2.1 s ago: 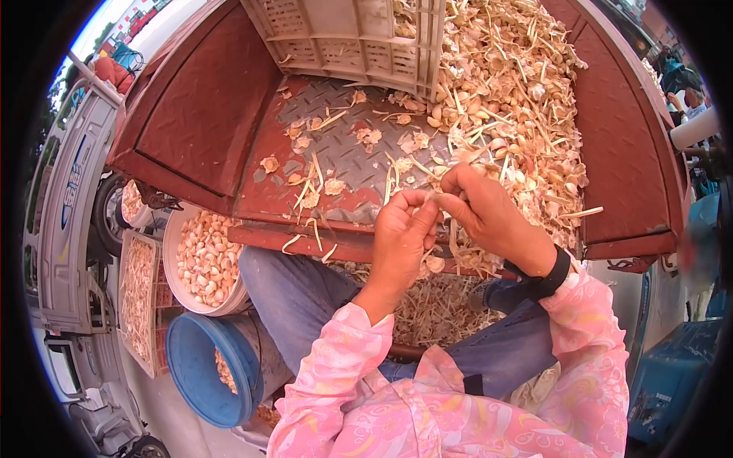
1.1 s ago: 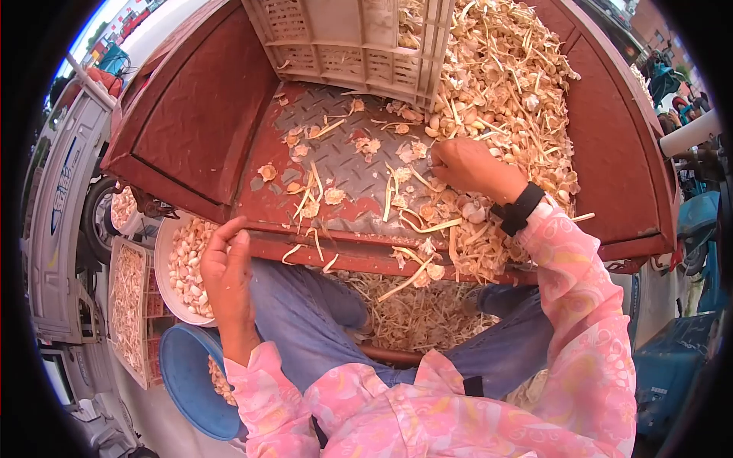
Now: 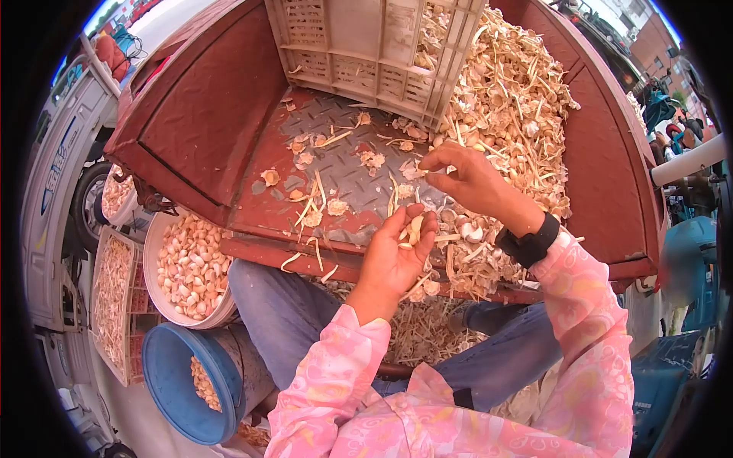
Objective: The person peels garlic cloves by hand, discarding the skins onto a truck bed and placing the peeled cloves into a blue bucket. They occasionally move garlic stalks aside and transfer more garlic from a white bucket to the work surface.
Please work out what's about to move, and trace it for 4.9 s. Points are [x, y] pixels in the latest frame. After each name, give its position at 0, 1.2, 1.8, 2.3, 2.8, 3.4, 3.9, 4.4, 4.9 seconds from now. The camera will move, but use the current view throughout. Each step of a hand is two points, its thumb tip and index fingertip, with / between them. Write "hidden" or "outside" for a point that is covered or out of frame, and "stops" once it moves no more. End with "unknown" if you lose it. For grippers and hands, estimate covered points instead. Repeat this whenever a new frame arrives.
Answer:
handful of peeled garlic cloves: [415, 229] [420, 223] [446, 246] [411, 248] [393, 269] [417, 266] [436, 263] [434, 274] [429, 273]
left hand: [398, 208]/[415, 209] [429, 227]/[436, 220] [446, 247]/[442, 236] [411, 218]/[416, 221] [399, 241]/[411, 234] [439, 231]/[449, 223] [458, 260]/[459, 262] [436, 244]/[447, 254] [440, 240]/[452, 240]
right hand: [434, 182]/[426, 170] [445, 233]/[439, 227] [455, 231]/[460, 246] [457, 171]/[449, 141] [476, 186]/[471, 180] [458, 235]/[454, 228] [472, 267]/[478, 260] [495, 203]/[495, 195] [486, 195]/[489, 191]

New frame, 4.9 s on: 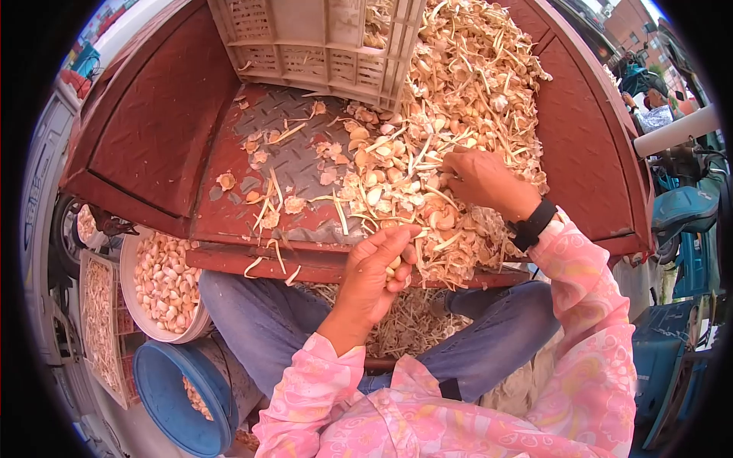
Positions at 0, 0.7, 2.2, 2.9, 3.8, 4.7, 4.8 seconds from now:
handful of peeled garlic cloves: [393, 267] [403, 263] [405, 260] [407, 265] [366, 268] hidden hidden
left hand: [401, 231]/[417, 229] [413, 229]/[422, 228] [388, 225]/[419, 230] [398, 230]/[421, 229] [354, 233]/[376, 232] [191, 393]/[184, 387] [196, 397]/[182, 390]
right hand: [453, 176]/[456, 172] [446, 232]/[442, 226] [451, 196]/[448, 192] [428, 221]/[425, 215] [390, 245]/[390, 233] [391, 141]/[386, 137] [380, 129]/[373, 122]

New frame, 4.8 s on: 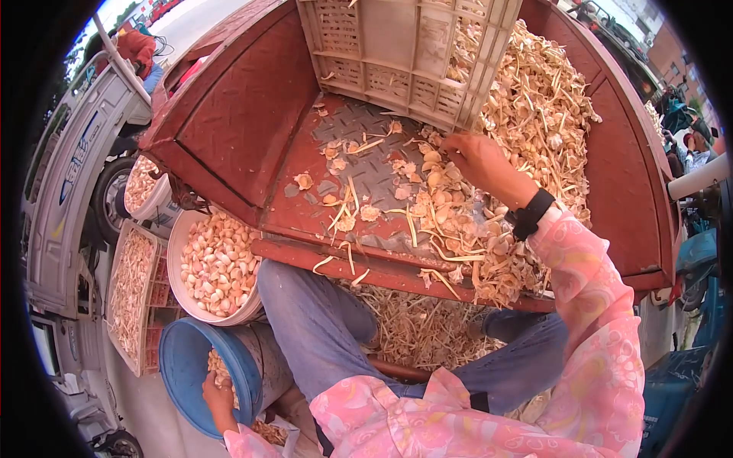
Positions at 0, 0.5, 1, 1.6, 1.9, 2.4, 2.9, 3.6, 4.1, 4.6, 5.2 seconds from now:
garlic clove: hidden [414, 212] [430, 245] hidden hidden hidden hidden hidden hidden hidden hidden
handful of peeled garlic cloves: hidden hidden hidden hidden [414, 222] [428, 235] [404, 240] [410, 254] [406, 254] [383, 246] [419, 252]
left hand: [224, 380]/[210, 370] [396, 230]/[385, 204] [426, 242]/[429, 238] [392, 225]/[402, 224] [439, 210]/[433, 200] [419, 228]/[434, 218] [405, 217]/[413, 211] [442, 242]/[437, 245] [400, 233]/[411, 228] [385, 220]/[391, 211] [442, 244]/[442, 239]
right hand: [454, 155]/[448, 148] [431, 215]/[419, 201] [436, 270]/[442, 248] [448, 181]/[442, 173] [451, 211]/[444, 201] [496, 211]/[495, 206] [444, 186]/[437, 178] [458, 246]/[457, 237] [447, 197]/[446, 188] [436, 169]/[427, 162] [455, 250]/[458, 242]

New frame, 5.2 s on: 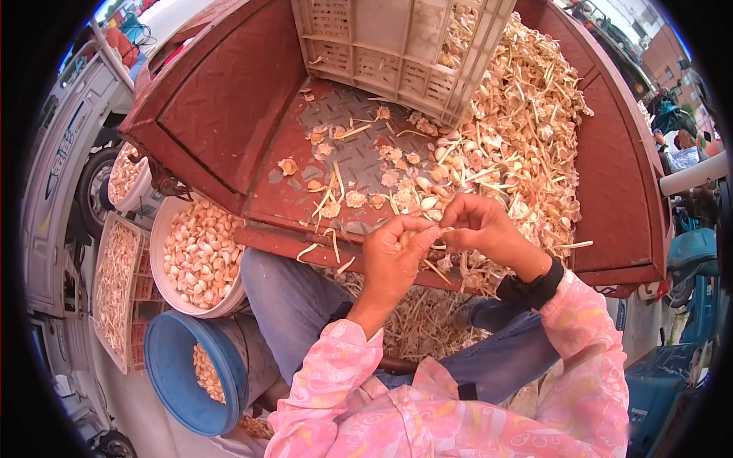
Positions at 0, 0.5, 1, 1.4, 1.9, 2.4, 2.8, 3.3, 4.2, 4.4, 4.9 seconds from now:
handful of peeled garlic cloves: [407, 239] [395, 237] [306, 251] [176, 349] hidden hidden hidden hidden hidden hidden hidden
garlic clove: hidden hidden hidden hidden hidden [420, 179] [433, 209] [448, 226] [439, 266] [351, 263] hidden
left hand: [431, 231]/[431, 227] [396, 214]/[402, 207] [295, 237]/[298, 221] [159, 333]/[162, 325] [200, 298]/[198, 287] [392, 197]/[389, 188] [422, 204]/[429, 206] [439, 228]/[443, 222] [422, 234]/[444, 230] [340, 213]/[362, 213] [323, 235]/[324, 214]
right hand: [444, 238]/[448, 229] [436, 178]/[435, 169] [332, 197]/[330, 193] [452, 156]/[451, 155] [452, 178]/[451, 169] [427, 186]/[424, 173] [447, 219]/[444, 209] [464, 239]/[466, 228] [458, 239]/[457, 224] [467, 194]/[460, 184] [465, 206]/[467, 199]

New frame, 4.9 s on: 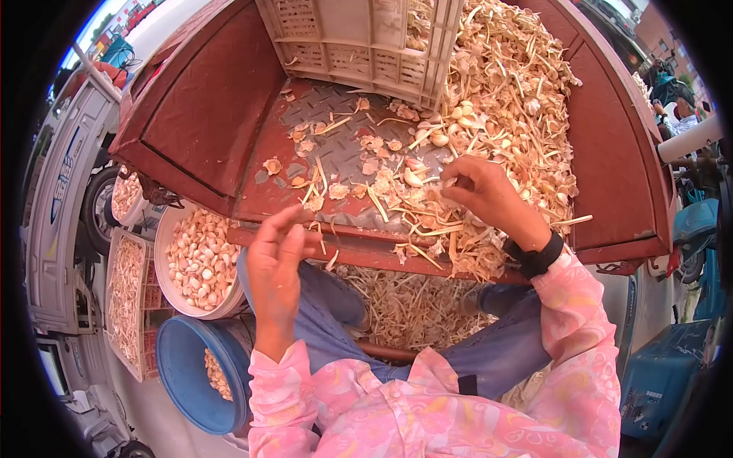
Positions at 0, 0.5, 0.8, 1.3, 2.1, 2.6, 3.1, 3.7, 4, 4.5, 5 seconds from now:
garlic clove: [450, 182] [424, 208] [480, 438] [450, 315] [420, 221] hidden hidden hidden hidden hidden hidden
garlic clove: hidden hidden hidden hidden hidden hidden [451, 195] [456, 201] [433, 214] [436, 219] [443, 228]
left hand: [298, 228]/[300, 208] [412, 209]/[417, 200] [466, 448]/[500, 447] outside [414, 221]/[415, 206] outside/[533, 454] outside [222, 241]/[229, 225] [343, 231]/[333, 206] [440, 226]/[437, 217] [449, 236]/[447, 230]
right hand: [447, 187]/[449, 180] [437, 214]/[433, 207] [442, 183]/[438, 175] [417, 194]/[420, 184] [428, 207]/[432, 209] [416, 165]/[412, 158] [453, 196]/[448, 185] [462, 198]/[462, 193] [443, 211]/[443, 205] [450, 217]/[451, 208] [455, 216]/[463, 218]

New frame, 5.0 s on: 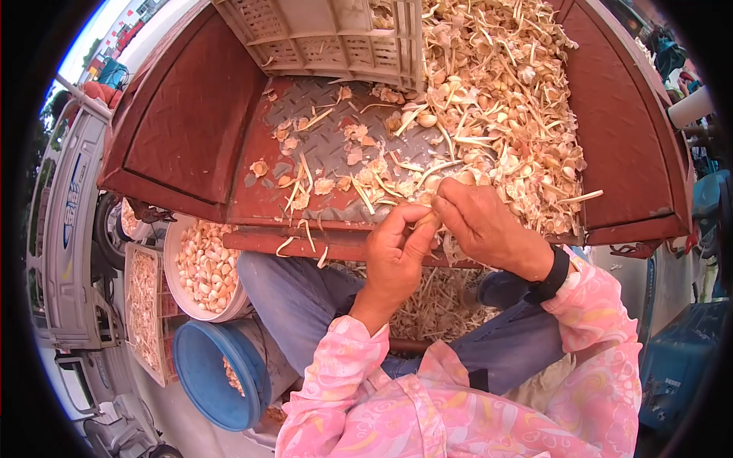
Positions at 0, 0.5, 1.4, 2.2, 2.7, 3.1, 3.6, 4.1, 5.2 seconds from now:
garlic clove: hidden [432, 182] [443, 174] hidden hidden [597, 321] [471, 197] [425, 228] hidden
left hand: [434, 225]/[432, 219] outside [403, 223]/[421, 216] [427, 197]/[422, 192] [464, 192]/[466, 176] [467, 194]/[464, 186] [452, 196]/[460, 182] [404, 208]/[427, 201] [431, 196]/[430, 180]
right hand: [438, 203]/[450, 204] [449, 185]/[448, 173] [448, 169]/[441, 169] [616, 431]/[599, 443] [636, 408]/[621, 421] [616, 306]/[591, 316] [478, 192]/[474, 190] [439, 225]/[433, 206] [448, 175]/[446, 170]

